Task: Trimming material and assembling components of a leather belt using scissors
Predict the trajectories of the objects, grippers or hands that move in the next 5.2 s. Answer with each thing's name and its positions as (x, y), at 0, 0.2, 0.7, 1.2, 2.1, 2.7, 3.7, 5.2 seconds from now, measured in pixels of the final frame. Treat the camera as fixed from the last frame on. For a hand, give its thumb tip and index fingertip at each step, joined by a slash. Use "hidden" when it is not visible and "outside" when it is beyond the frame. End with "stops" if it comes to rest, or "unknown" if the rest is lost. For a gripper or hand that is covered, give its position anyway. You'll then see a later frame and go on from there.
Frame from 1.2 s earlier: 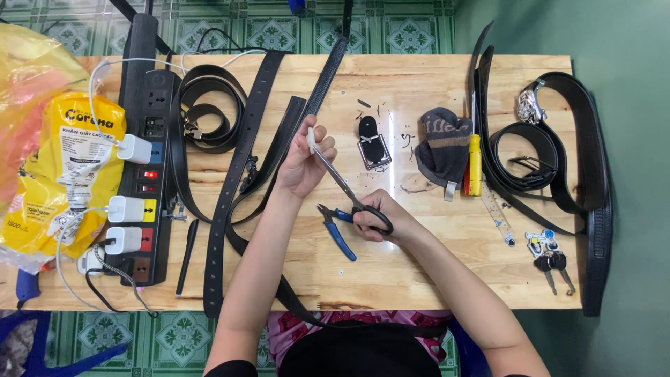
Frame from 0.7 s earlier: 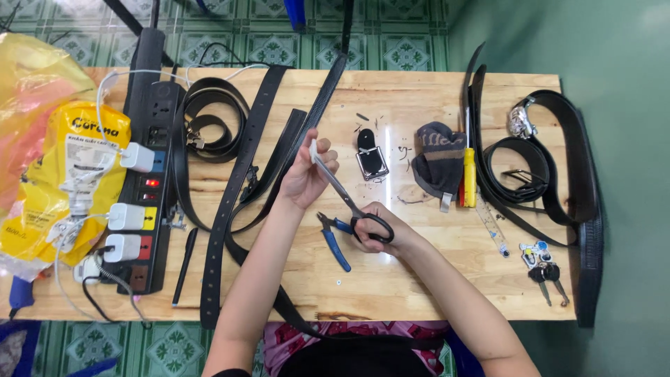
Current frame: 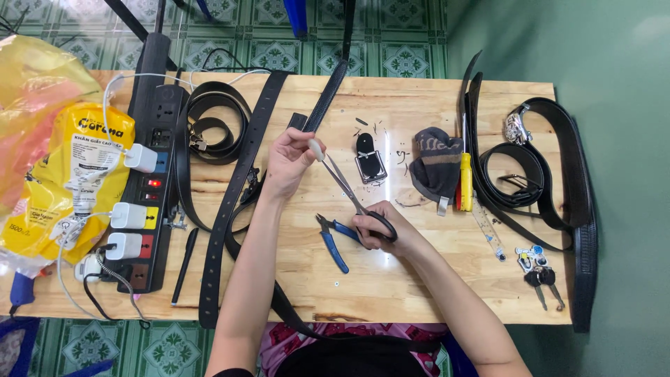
black-handled scissors: (358, 204) (361, 204) (361, 204) (357, 200) (355, 194) (377, 181) (352, 170) (351, 180)
single whitish round pad: (316, 150) (320, 149) (319, 146) (319, 143) (324, 132) (327, 136) (304, 179) (304, 179)
bunch of white and pink round pads: hidden hidden hidden (128, 310) (128, 310) (128, 310) (128, 310) (89, 331)
left hand: (317, 151)/(313, 135) (322, 153)/(317, 135) (320, 151)/(316, 135) (318, 147)/(316, 127) (330, 146)/(317, 122) (333, 146)/(321, 121) (255, 271)/(262, 265) (101, 336)/(64, 333)
right hand: (350, 218)/(367, 239) (350, 215)/(368, 236) (349, 217)/(371, 236) (350, 212)/(368, 237) (356, 206)/(365, 226) (359, 186)/(382, 209) (362, 187)/(373, 187) (361, 194)/(368, 193)

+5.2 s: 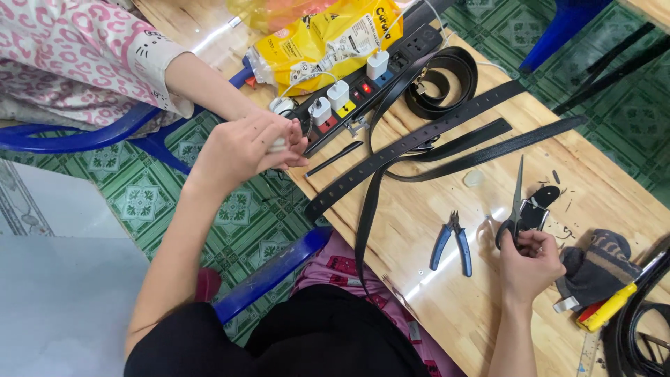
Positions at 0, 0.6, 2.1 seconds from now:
black-handled scissors: (515, 213) (516, 214) (557, 218)
bunch of white and pink round pads: (277, 145) (269, 145) (497, 170)
left hand: (298, 154)/(286, 132) (269, 115)/(276, 129) (511, 140)/(543, 157)
right hand: (512, 230)/(520, 235) (514, 228)/(525, 233) (548, 230)/(550, 240)

